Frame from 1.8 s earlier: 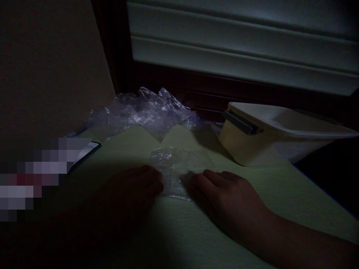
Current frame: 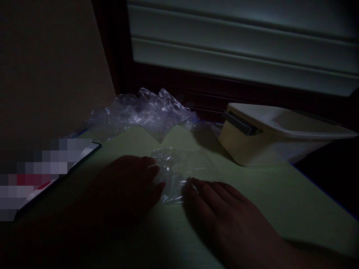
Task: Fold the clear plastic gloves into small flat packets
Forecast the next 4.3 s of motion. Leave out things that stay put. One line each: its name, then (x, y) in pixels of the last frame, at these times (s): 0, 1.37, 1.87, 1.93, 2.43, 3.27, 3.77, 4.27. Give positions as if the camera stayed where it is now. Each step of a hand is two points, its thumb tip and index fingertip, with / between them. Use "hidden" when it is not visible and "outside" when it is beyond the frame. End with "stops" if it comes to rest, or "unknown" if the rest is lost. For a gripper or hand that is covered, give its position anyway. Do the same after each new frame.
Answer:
clear plastic glove: (181, 177) (176, 194) (176, 195) (177, 195) (180, 199) (184, 201) stops
right hand: (205, 203)/(185, 188) (183, 208)/(177, 186) (190, 202)/(188, 183) (191, 203)/(189, 184) (186, 198)/(188, 187) (200, 158)/(197, 161) (202, 155)/(204, 165) (200, 164)/(201, 169)

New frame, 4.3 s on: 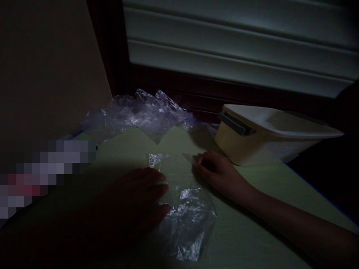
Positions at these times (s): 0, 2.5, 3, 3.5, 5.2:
clear plastic glove: (182, 204) (176, 187) (178, 187) (177, 192) (175, 198)
left hand: (167, 203)/(167, 195) (152, 162)/(151, 165) (153, 161)/(152, 162) (150, 162)/(150, 166) (136, 176)/(144, 183)
right hand: (197, 165)/(198, 170) (196, 158)/(195, 158) (194, 158)/(194, 158) (196, 159)/(199, 161) (205, 169)/(194, 171)

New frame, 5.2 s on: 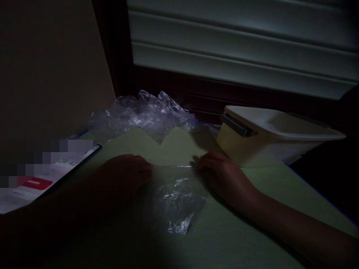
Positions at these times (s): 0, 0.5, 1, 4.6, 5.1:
clear plastic glove: (176, 197) (167, 197) (172, 197) (179, 181) (180, 180)
left hand: (139, 175)/(146, 182) (138, 175)/(145, 183) (134, 177)/(148, 179) (156, 166)/(155, 171) unknown
right hand: (205, 169)/(195, 171) (157, 203)/(156, 168) (206, 185)/(193, 175) (196, 169)/(201, 171) (198, 166)/(204, 172)

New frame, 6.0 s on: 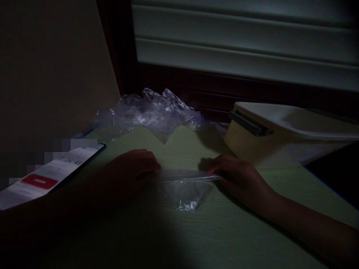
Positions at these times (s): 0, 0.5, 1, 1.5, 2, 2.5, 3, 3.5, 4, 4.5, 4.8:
clear plastic glove: (185, 187) (185, 186) (182, 187) (182, 186) (183, 182) (181, 180) (180, 178) (179, 178) (180, 178) (185, 182) (185, 178)
left hand: (154, 169)/(156, 177) (149, 173)/(154, 181) (152, 175)/(163, 176) (157, 182)/(169, 180) (156, 181)/(165, 185) (153, 174)/(160, 180) (151, 177)/(166, 177) (148, 175)/(159, 169) (159, 177)/(160, 172) (167, 193)/(169, 189) (167, 194)/(171, 183)
right hand: (212, 172)/(207, 178) (216, 174)/(202, 172) (207, 193)/(189, 180) (207, 191)/(195, 184) (207, 186)/(197, 180) (208, 183)/(195, 177) (207, 183)/(193, 177) (207, 183)/(195, 178) (206, 181)/(201, 181) (208, 179)/(204, 171) (202, 195)/(192, 186)

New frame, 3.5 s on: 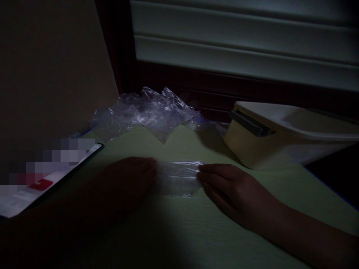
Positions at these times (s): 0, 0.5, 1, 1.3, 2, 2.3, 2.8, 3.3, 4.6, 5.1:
clear plastic glove: (178, 179) (179, 179) (185, 183) (184, 179) (184, 180) (184, 180) (176, 183) (182, 179) (186, 180) (180, 167)
left hand: (147, 176)/(158, 170) (158, 178)/(159, 172) (166, 195)/(168, 190) (166, 196)/(170, 184) (168, 198)/(169, 188) (167, 196)/(169, 186) (168, 196)/(169, 189) (165, 198)/(167, 185) (164, 193)/(170, 188) (164, 177)/(161, 154)
right hand: (207, 184)/(195, 179) (206, 182)/(200, 182) (208, 180)/(204, 172) (202, 197)/(191, 187) (204, 195)/(192, 188) (204, 195)/(190, 181) (175, 200)/(169, 169) (170, 207)/(166, 172) (201, 153)/(200, 156) (200, 153)/(204, 156)

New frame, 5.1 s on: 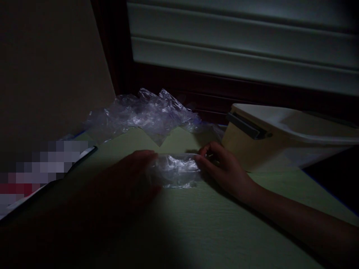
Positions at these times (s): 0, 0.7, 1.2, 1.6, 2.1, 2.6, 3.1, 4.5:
clear plastic glove: (176, 171) (177, 174) (177, 177) (177, 178) (176, 176) (178, 178) (178, 177) (179, 175)
left hand: (157, 182)/(156, 157) (152, 173)/(155, 170) (153, 178)/(153, 173) (153, 179)/(150, 182) (151, 179)/(152, 184) (151, 181)/(154, 187) (146, 192)/(159, 194) (156, 218)/(167, 200)
right hand: (196, 156)/(201, 159) (194, 159)/(195, 147) (193, 175)/(193, 162) (193, 177)/(190, 161) (191, 169)/(193, 163) (202, 168)/(194, 168) (209, 166)/(190, 163) (175, 220)/(171, 176)

